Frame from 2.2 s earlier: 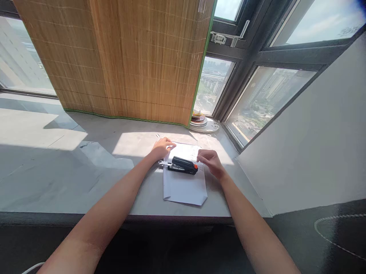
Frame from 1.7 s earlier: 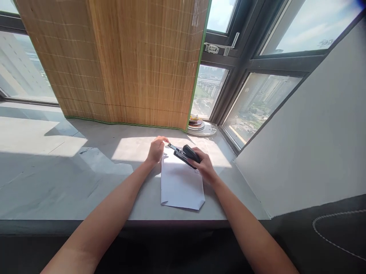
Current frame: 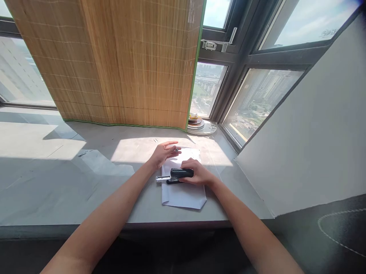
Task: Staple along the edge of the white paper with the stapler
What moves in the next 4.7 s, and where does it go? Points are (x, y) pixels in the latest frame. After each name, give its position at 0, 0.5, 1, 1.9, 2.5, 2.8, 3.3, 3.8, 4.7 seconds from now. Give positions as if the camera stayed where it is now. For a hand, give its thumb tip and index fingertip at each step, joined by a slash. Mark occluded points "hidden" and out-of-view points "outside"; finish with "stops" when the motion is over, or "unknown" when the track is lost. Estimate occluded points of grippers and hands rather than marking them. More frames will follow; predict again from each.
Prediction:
black stapler with orange button: (180, 176) (182, 176) (182, 176) (182, 176) (182, 176) (183, 167) (190, 156) (190, 157) (196, 161)
small strip of staples: (174, 150) (183, 158) hidden hidden (205, 144) stops
small strip of staples: (156, 140) (156, 140) hidden hidden (164, 143) (172, 144) (179, 155) hidden hidden
left hand: (178, 146)/(178, 144) (184, 154)/(182, 150) (155, 147)/(160, 144) (161, 141)/(165, 142) (162, 141)/(165, 142) (171, 144)/(173, 143) (179, 154)/(179, 154) (181, 158)/(182, 159) (183, 165)/(183, 159)
right hand: (179, 177)/(182, 177) (183, 160)/(183, 157) (210, 151)/(207, 152) (198, 149)/(196, 144) (184, 177)/(179, 166) (183, 170)/(178, 162) (190, 158)/(186, 151) (189, 160)/(186, 152) (193, 164)/(190, 156)

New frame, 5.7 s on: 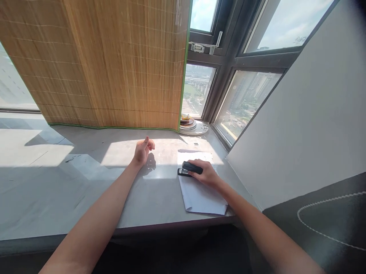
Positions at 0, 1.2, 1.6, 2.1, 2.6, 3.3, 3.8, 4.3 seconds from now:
black stapler with orange button: (190, 169) (168, 176) (168, 176) (168, 176) (177, 159) (196, 162) stops
white paper: (201, 184) (148, 190) (183, 187) (175, 186) (177, 185) (166, 185) (166, 183) (167, 181)
left hand: (145, 135)/(149, 150) (86, 139)/(101, 152) (130, 133)/(127, 148) (160, 152)/(161, 152) (159, 150)/(159, 152) (156, 149)/(156, 150) (180, 169)/(182, 158) (183, 172)/(189, 166)
right hand: (187, 172)/(184, 163) (141, 156)/(147, 145) (171, 155)/(175, 144) (169, 147)/(167, 146) (177, 162)/(176, 154) (196, 164)/(192, 160) (197, 164)/(193, 160) (194, 167)/(191, 163)

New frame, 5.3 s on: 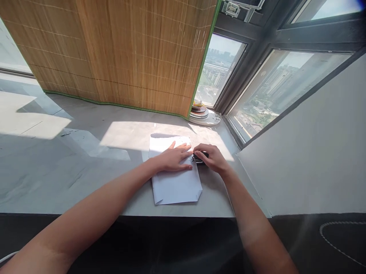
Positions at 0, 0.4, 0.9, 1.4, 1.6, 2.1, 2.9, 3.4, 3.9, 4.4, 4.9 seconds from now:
black stapler with orange button: (200, 157) (195, 156) (193, 157) (196, 156) (203, 156) (194, 145) (182, 158) (180, 159) (188, 144) (192, 143) (180, 164)
left hand: (193, 168)/(196, 153) (193, 169)/(196, 151) (193, 169)/(197, 153) (192, 169)/(196, 152) (190, 164)/(194, 152) (174, 142)/(181, 137) (164, 134)/(169, 134) (162, 129)/(165, 130) (169, 127)/(178, 139) (171, 136)/(176, 135) (183, 139)/(181, 137)
right hand: (194, 152)/(195, 156) (195, 145)/(197, 158) (191, 147)/(194, 159) (194, 146)/(194, 156) (198, 155)/(199, 155) (191, 147)/(198, 149) (192, 159)/(184, 155) (183, 167)/(179, 158) (194, 148)/(187, 142) (193, 147)/(192, 143) (183, 160)/(181, 155)

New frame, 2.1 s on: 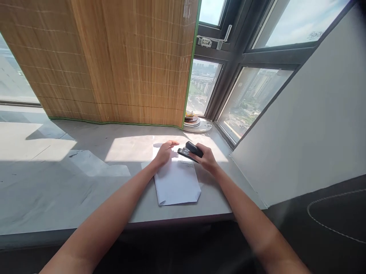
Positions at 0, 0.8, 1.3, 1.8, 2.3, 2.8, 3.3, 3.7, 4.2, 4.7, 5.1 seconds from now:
black stapler with orange button: (191, 151) (182, 165) (179, 165) (185, 151) (189, 150) (181, 170) stops
small strip of staples: hidden hidden hidden hidden hidden (179, 146) (183, 149) (205, 147) (205, 147) hidden hidden
left hand: (173, 151)/(179, 146) (164, 145)/(168, 144) (161, 141)/(164, 141) (168, 138)/(176, 148) (170, 146)/(174, 144) (180, 147)/(179, 145) (181, 145)/(181, 148) (153, 140)/(155, 137) (155, 144)/(155, 144) (155, 137)/(156, 136) (163, 135)/(161, 133)
right hand: (188, 153)/(195, 155) (191, 163)/(183, 161) (184, 172)/(179, 164) (191, 153)/(185, 149) (191, 153)/(189, 150) (182, 165)/(181, 161) (187, 154)/(184, 151) (207, 150)/(205, 147) (207, 149)/(203, 147) (194, 151)/(190, 151) (181, 175)/(177, 166)

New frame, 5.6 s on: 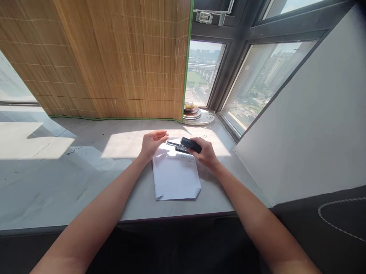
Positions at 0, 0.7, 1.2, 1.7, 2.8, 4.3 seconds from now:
black stapler with orange button: (189, 146) (189, 149) (190, 149) (188, 154) (212, 164) (212, 164)
small strip of staples: (168, 135) (177, 148) hidden hidden hidden hidden
left hand: (169, 138)/(167, 133) (178, 150)/(177, 149) (178, 152)/(178, 151) (182, 158)/(181, 147) (141, 125)/(140, 138) (119, 123)/(121, 139)
right hand: (188, 150)/(188, 143) (189, 152)/(187, 145) (189, 152)/(188, 145) (186, 157)/(185, 149) (212, 145)/(209, 147) (167, 154)/(164, 157)

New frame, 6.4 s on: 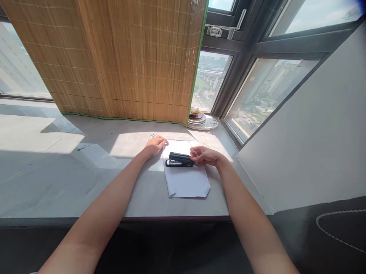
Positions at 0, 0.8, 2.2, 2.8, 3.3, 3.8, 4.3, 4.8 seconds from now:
black stapler with orange button: (180, 160) (180, 160) (186, 143) (180, 162) (180, 162) (180, 162) (180, 162) (180, 157)
small strip of staples: hidden hidden hidden (173, 141) (175, 143) (201, 140) (202, 140) (204, 138)
left hand: (164, 141)/(168, 145) (161, 141)/(166, 143) (162, 139)/(162, 130) (176, 141)/(178, 136) (176, 144)/(179, 137) (154, 140)/(156, 140) (155, 139)/(154, 139) (159, 134)/(157, 138)
right hand: (192, 162)/(198, 155) (187, 154)/(189, 151) (185, 148)/(183, 143) (180, 152)/(177, 147) (183, 146)/(179, 142) (203, 141)/(202, 140) (197, 139)/(194, 140) (180, 161)/(179, 156)

